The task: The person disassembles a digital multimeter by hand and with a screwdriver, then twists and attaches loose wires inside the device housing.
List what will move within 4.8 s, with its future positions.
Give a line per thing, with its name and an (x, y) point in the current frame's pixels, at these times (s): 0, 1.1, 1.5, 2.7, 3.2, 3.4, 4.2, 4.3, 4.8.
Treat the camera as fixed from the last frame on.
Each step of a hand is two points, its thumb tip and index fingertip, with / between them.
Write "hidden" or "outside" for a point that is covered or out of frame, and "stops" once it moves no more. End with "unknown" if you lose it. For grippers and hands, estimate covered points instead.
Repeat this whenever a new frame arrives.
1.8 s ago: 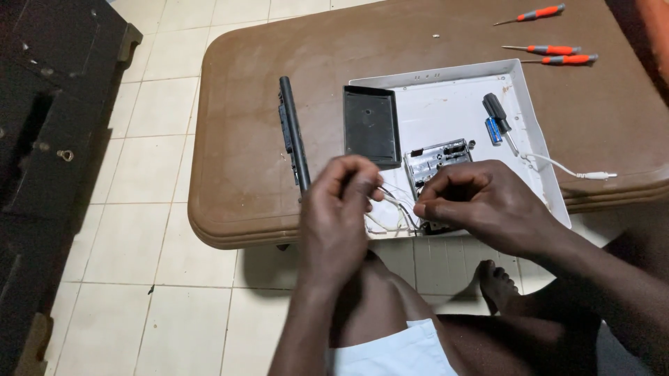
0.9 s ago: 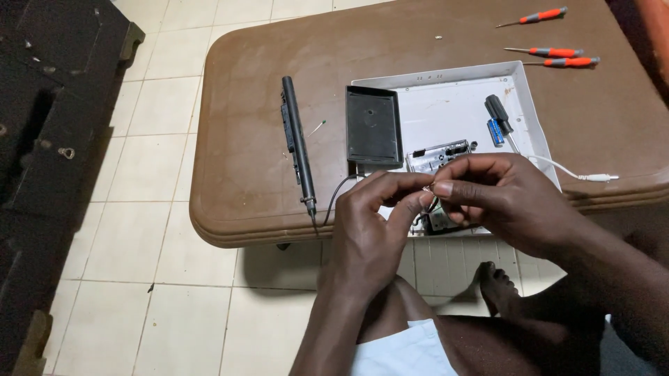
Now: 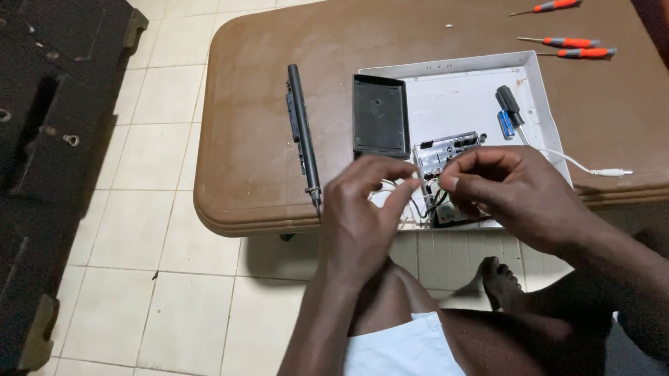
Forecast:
thin white wire: (431, 188) (455, 170) (451, 171) (447, 173) (445, 178) (446, 180) (442, 186) (440, 185) (435, 193)
black probe cable: (392, 184) (368, 172) (367, 171) (362, 157) stops
left hand: (417, 181)/(417, 173) (340, 231)/(345, 216) (332, 213)/(341, 210) (436, 178)/(441, 181) (435, 187)/(439, 181) (438, 185)/(439, 183) (431, 189)/(436, 192) (430, 191)/(437, 188) (424, 189)/(428, 207)
right hand: (444, 182)/(442, 190) (466, 160)/(467, 164) (458, 165)/(458, 173) (457, 170)/(456, 180) (456, 175)/(451, 185) (453, 182)/(454, 190) (452, 183)/(451, 210) (450, 184)/(443, 201) (444, 203)/(441, 197)

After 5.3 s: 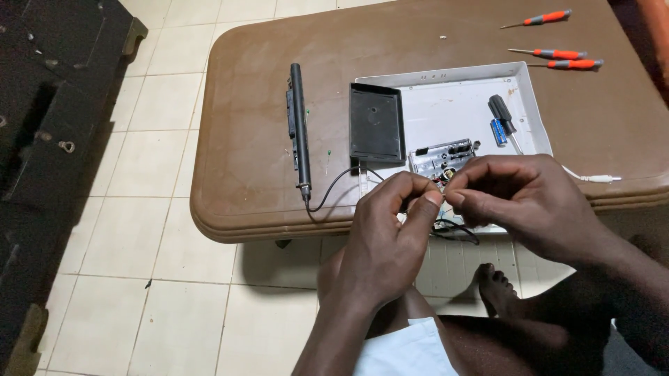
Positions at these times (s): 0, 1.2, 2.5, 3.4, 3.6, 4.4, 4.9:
left hand: (434, 193)/(439, 202) (437, 194)/(439, 205) (434, 188)/(440, 189) (433, 194)/(434, 194) (434, 195)/(437, 190) (431, 189)/(436, 194) (436, 192)/(440, 195)
right hand: (454, 198)/(448, 199) (453, 207)/(454, 208) (453, 203)/(458, 211) (464, 195)/(462, 204) (474, 194)/(465, 200) (457, 198)/(459, 179) (454, 193)/(455, 203)

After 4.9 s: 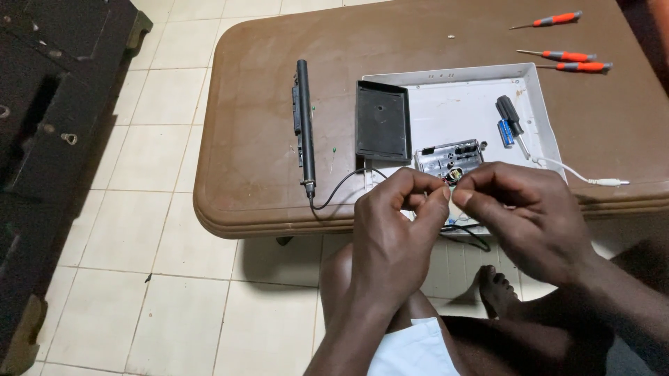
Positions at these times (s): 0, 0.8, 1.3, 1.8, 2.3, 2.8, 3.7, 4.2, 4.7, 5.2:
left hand: (443, 193)/(447, 195) (428, 175)/(434, 178) (428, 173)/(431, 180) (428, 174)/(430, 181) (443, 179)/(443, 180) (445, 176)/(444, 178) (432, 173)/(430, 169) (448, 190)/(450, 197) (443, 184)/(445, 195) (447, 192)/(450, 196)
right hand: (460, 194)/(460, 204) (484, 199)/(473, 180) (472, 189)/(464, 174) (467, 205)/(464, 186) (461, 206)/(472, 201) (464, 198)/(464, 187) (465, 194)/(458, 193) (467, 197)/(456, 205) (470, 192)/(457, 194) (460, 195)/(459, 199)

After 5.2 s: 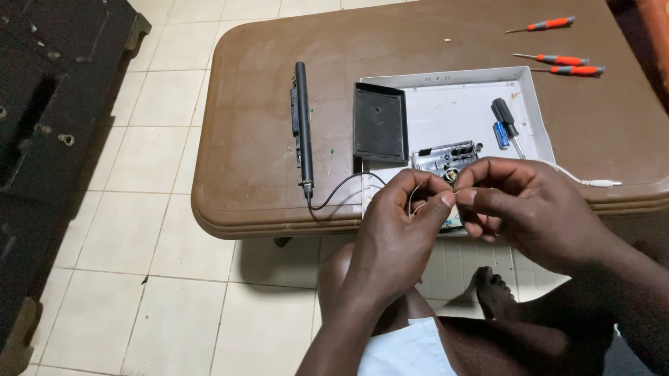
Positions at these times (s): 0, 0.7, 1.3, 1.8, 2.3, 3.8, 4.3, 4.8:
open multimeter body with circuit board: (450, 179) (450, 179) (450, 179) (450, 179) (451, 184) (463, 162) (454, 165) (439, 169)
thin white wire: (455, 193) (450, 185) (448, 183) (463, 184) (456, 195) (464, 176) stops
left hand: (446, 194)/(449, 198) (448, 195)/(447, 202) (435, 184)/(438, 186) (438, 189)/(446, 190) (441, 196)/(450, 197) (454, 210)/(460, 189) (436, 225)/(460, 200) (439, 224)/(454, 200)
right hand: (459, 197)/(458, 201) (465, 200)/(461, 188) (509, 161)/(502, 162) (485, 191)/(486, 184) (460, 202)/(492, 193) (474, 177)/(472, 171) (471, 180)/(476, 180) (472, 188)/(474, 186)

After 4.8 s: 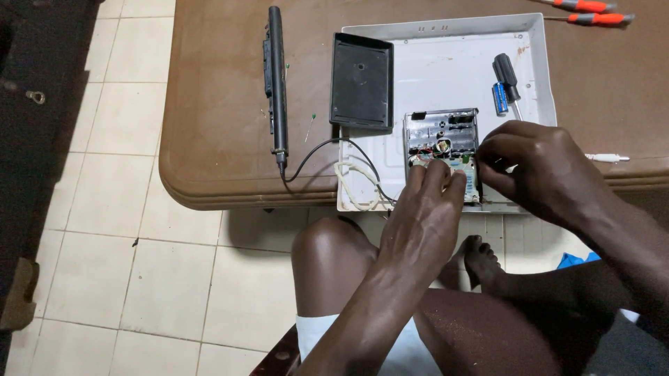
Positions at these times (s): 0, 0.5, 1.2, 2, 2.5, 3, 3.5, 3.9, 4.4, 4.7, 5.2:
thin white wire: (473, 157) hidden hidden hidden (466, 165) (459, 162) stops
left hand: (440, 204)/(458, 178) (443, 209)/(459, 179) (444, 206)/(456, 188) (450, 196)/(460, 185) (459, 187)/(459, 161) (440, 182)/(451, 161) (432, 189)/(446, 159) (426, 193)/(448, 171) (433, 192)/(452, 170) (435, 196)/(456, 177) (440, 193)/(456, 168)
right hand: (479, 164)/(482, 162) (476, 175)/(468, 165) (488, 162)/(470, 159) (499, 186)/(480, 163) (482, 174)/(472, 164) (468, 162)/(466, 155) (469, 160)/(472, 142) (466, 161)/(467, 148) (470, 165)/(470, 145) (461, 163)/(469, 143) (464, 152)/(471, 134)

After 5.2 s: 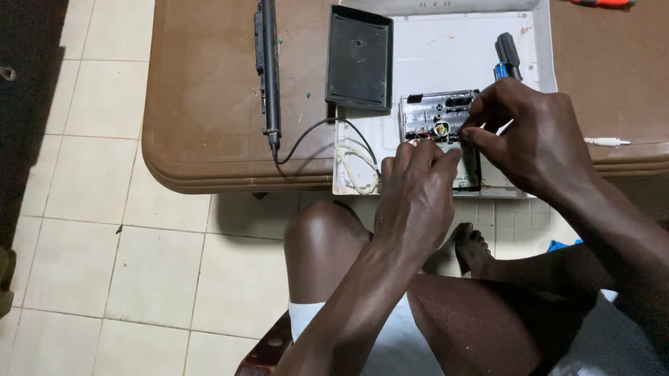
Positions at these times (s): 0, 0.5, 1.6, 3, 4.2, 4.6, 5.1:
thin white wire: (460, 140) (462, 142) (477, 139) (469, 145) hidden hidden hidden
left hand: (440, 175)/(456, 150) (446, 162)/(457, 142) (432, 169)/(409, 141) (432, 171)/(428, 146) (452, 160)/(447, 141) (450, 155)/(444, 147) (443, 150)/(447, 146)
right hand: (466, 133)/(474, 114) (466, 137)/(471, 155) (485, 130)/(482, 132) (473, 137)/(467, 134) (471, 154)/(466, 154) (477, 146)/(462, 149) (478, 143)/(458, 151)

